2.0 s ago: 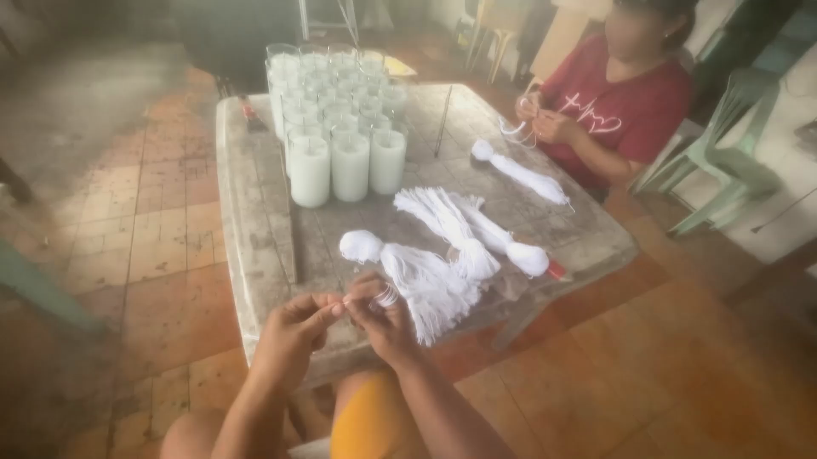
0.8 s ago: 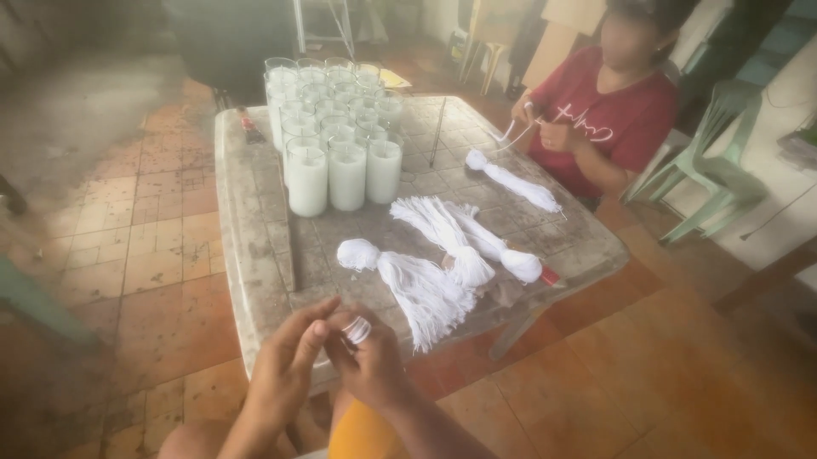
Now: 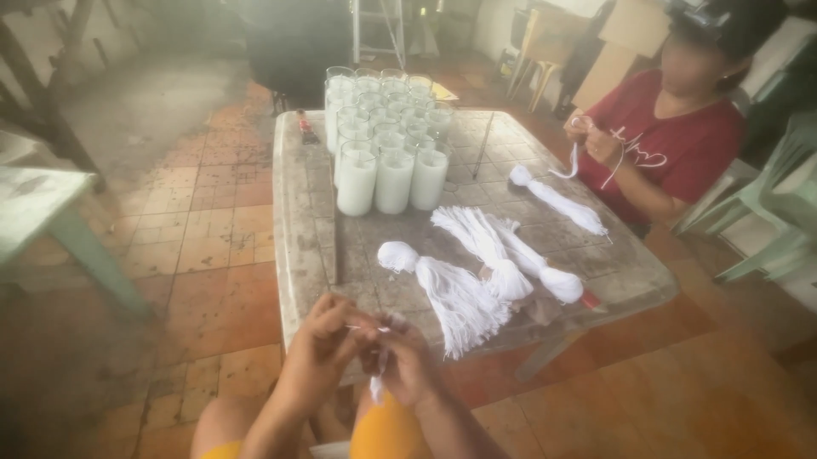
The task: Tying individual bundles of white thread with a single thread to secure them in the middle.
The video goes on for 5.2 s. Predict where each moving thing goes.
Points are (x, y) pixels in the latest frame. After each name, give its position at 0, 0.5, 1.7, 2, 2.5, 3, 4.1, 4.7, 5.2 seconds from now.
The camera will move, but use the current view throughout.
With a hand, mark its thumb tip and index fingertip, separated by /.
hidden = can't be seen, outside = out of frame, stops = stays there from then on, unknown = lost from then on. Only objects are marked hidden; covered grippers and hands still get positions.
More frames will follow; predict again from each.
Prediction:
large knotted white thread bundle: (444, 284) (444, 284) (444, 284) (444, 284) (444, 284) (434, 277) (424, 286) stops
small bunch of looped white threads: (379, 363) (406, 339) (399, 360) (388, 355) (456, 319) (452, 274) (414, 293) (438, 311) (438, 310)
single white thread: (366, 329) (373, 318) (392, 335) (376, 340) hidden hidden hidden hidden hidden
single white thread: hidden hidden hidden hidden hidden hidden (322, 317) (365, 285) (365, 288)
left hand: (371, 332)/(374, 333) (365, 324)/(363, 322) (382, 335)/(384, 324) (373, 334)/(372, 331) (380, 353)/(397, 354) (396, 276)/(396, 274) (379, 279)/(371, 287) (312, 296)/(312, 298) (313, 299)/(314, 298)
right hand: (368, 330)/(369, 329) (381, 330)/(378, 337) (421, 328)/(381, 287) (360, 399)/(363, 386) (557, 258)/(503, 242) (427, 262)/(435, 247) (373, 296)/(371, 296) (448, 266)/(446, 271) (455, 265)/(454, 269)

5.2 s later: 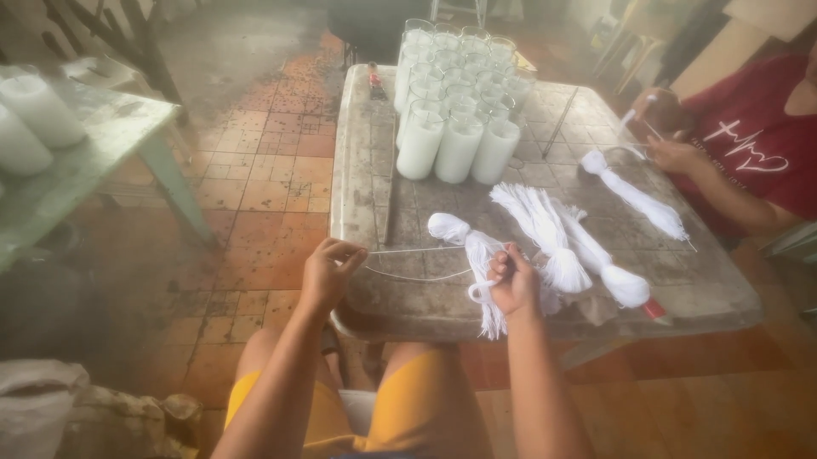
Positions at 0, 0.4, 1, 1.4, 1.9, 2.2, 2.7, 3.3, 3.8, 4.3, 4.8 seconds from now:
small bunch of looped white threads: (484, 286) (484, 286) (496, 291) (504, 289) (505, 291) (502, 299) (476, 282) (465, 307) (406, 359) (465, 306) (460, 312)
single white thread: (415, 250) (422, 269) (415, 261) (417, 266) (419, 275) (413, 259) (397, 300) (416, 303) (423, 300) (422, 290) (424, 293)
left hand: (364, 251)/(365, 251) (371, 271)/(370, 268) (349, 270)/(345, 267) (351, 268)/(352, 266) (361, 282)/(362, 278) (334, 259)/(333, 255) (328, 271)/(334, 259) (424, 302)/(422, 302) (424, 313)/(423, 325) (414, 294)/(408, 293) (419, 295)/(418, 302)
right hand: (510, 243)/(508, 247) (511, 244)/(509, 247) (504, 251)/(500, 254) (506, 255)/(503, 258) (504, 256)/(503, 261) (506, 265)/(504, 272) (438, 287)/(442, 291) (431, 299)/(431, 301) (416, 308)/(401, 308) (429, 296)/(426, 298) (437, 299)/(431, 299)

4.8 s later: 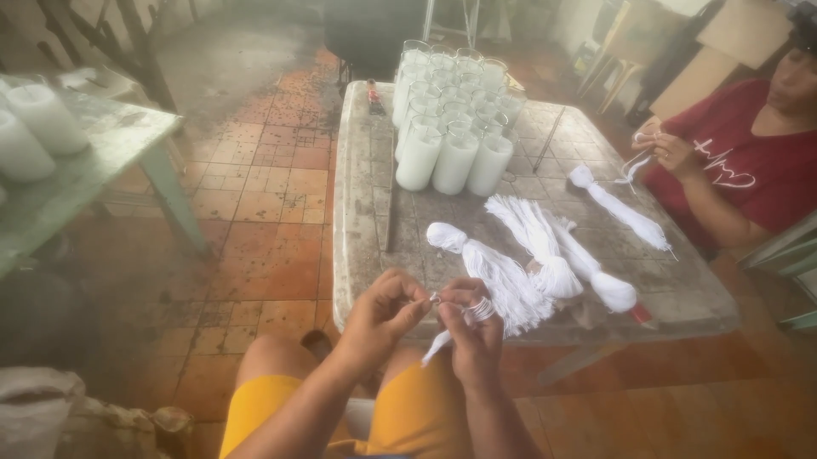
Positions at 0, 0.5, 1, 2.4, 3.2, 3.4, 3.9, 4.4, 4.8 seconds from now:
large knotted white thread bundle: (489, 268) (489, 268) (489, 268) (481, 246) (485, 244) (494, 247) (496, 259) stops
small bunch of looped white threads: (467, 317) (441, 332) (492, 310) (483, 242) (489, 242) (490, 242) (507, 237) (474, 293) (474, 295)
single white thread: hidden hidden hidden hidden hidden (415, 222) (268, 223) (428, 256) (419, 251)
left hand: (428, 301)/(427, 308) (428, 303)/(431, 301) (465, 340)/(458, 346) (435, 252)/(437, 241) (439, 240)/(436, 240) (391, 218)/(389, 223) (331, 224)/(323, 224) (412, 253)/(407, 256) (382, 249)/(378, 250)
right hand: (444, 306)/(439, 305) (473, 293)/(467, 299) (464, 291)/(550, 239) (470, 240)/(467, 226) (468, 242)/(472, 223) (470, 243)/(479, 223) (482, 223)/(484, 218) (465, 262)/(462, 263) (499, 252)/(499, 254)

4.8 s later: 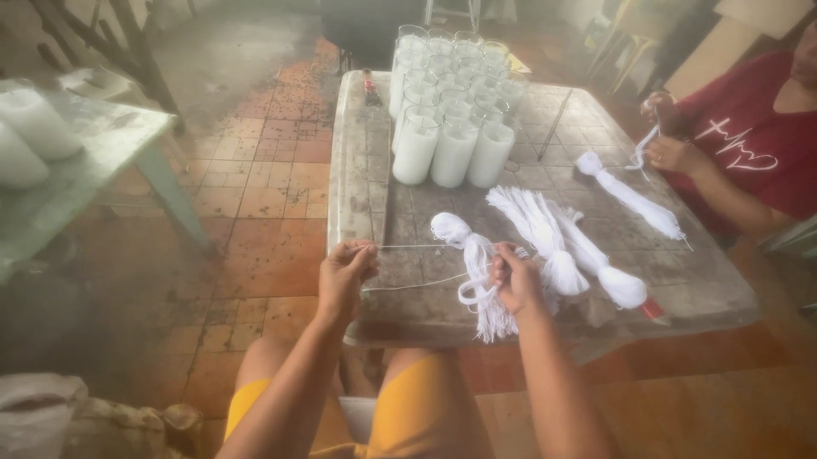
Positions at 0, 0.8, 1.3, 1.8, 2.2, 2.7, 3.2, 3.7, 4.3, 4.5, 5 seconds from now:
small bunch of looped white threads: (475, 291) (478, 287) (480, 289) (509, 267) (450, 301) (425, 332) (439, 320) (448, 322) (429, 336) (410, 341) (570, 285)
single white thread: (415, 247) (423, 278) (425, 275) (412, 274) (413, 295) (419, 308) (411, 296) (414, 302) (424, 303) (408, 312) hidden
left hand: (375, 247)/(372, 248) (377, 280)/(375, 274) (371, 289)/(367, 288) (318, 280)/(313, 281) (413, 295)/(419, 288) (415, 322)/(411, 325) (403, 299)/(403, 295) (409, 302)/(411, 307) (414, 303)/(413, 307) (412, 301)/(411, 305) (408, 307)/(410, 306)
right hand: (500, 246)/(500, 249) (508, 243)/(507, 247) (515, 244)/(515, 247) (483, 261)/(481, 266) (413, 294)/(413, 299) (406, 314)/(393, 307) (415, 305)/(407, 307) (421, 300)/(426, 303) (459, 292)/(446, 299) (385, 364)/(381, 287) (610, 214)/(638, 204)

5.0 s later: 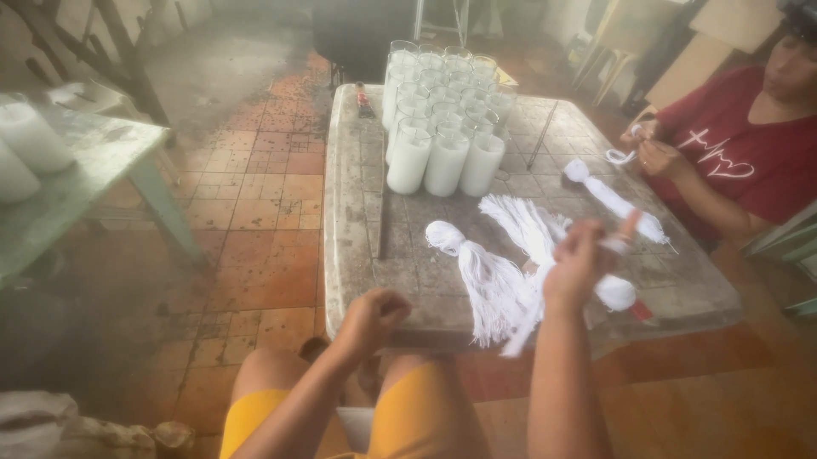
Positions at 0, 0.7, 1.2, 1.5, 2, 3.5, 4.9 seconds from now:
small bunch of looped white threads: (562, 287) (473, 245) (473, 246) (469, 248) (471, 248) (451, 297) (492, 283)
single white thread: hidden hidden hidden hidden hidden (368, 274) (414, 292)
left hand: (405, 312)/(407, 311) (415, 262)/(414, 249) (418, 261)/(419, 256) (417, 263)/(418, 259) (415, 259)/(417, 258) (404, 264)/(395, 267) (355, 304)/(356, 305)
right hand: (598, 218)/(623, 208) (441, 255)/(463, 213) (437, 255)/(457, 217) (435, 259)/(452, 217) (436, 261)/(453, 219) (429, 270)/(430, 274) (487, 251)/(486, 256)

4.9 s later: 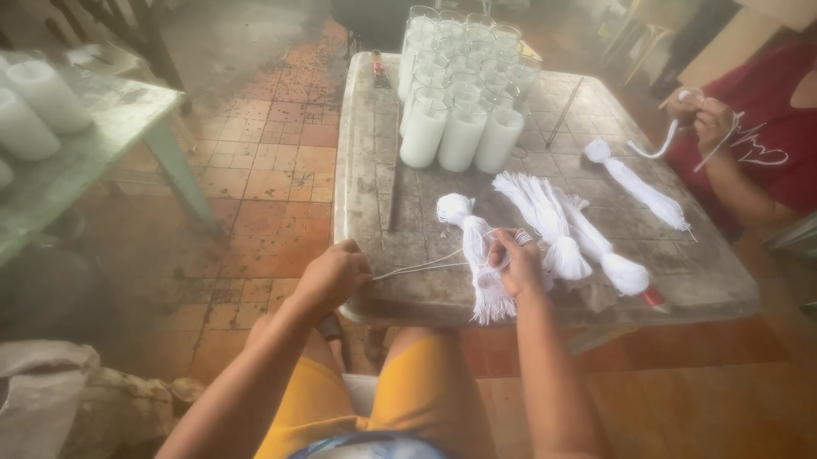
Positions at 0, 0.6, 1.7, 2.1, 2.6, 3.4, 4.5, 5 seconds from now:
small bunch of looped white threads: (500, 261) (514, 263) (473, 285) (412, 350) (473, 296) (435, 329) (482, 232) (487, 235)
single white thread: (421, 266) (428, 249) (423, 278) (427, 293) (431, 293) (419, 290) hidden hidden
left hand: (361, 275)/(363, 276) (346, 266)/(347, 260) (422, 281)/(414, 289) (421, 288)/(421, 294) (428, 297)/(423, 301) (428, 291)/(426, 292) (398, 271)/(400, 267) (414, 246)/(420, 241)
right hand: (497, 229)/(496, 233) (529, 232)/(522, 233) (441, 277)/(438, 276) (421, 293)/(428, 299) (436, 285)/(433, 290) (444, 318)/(441, 335) (451, 245)/(467, 206) (449, 245)/(466, 208)

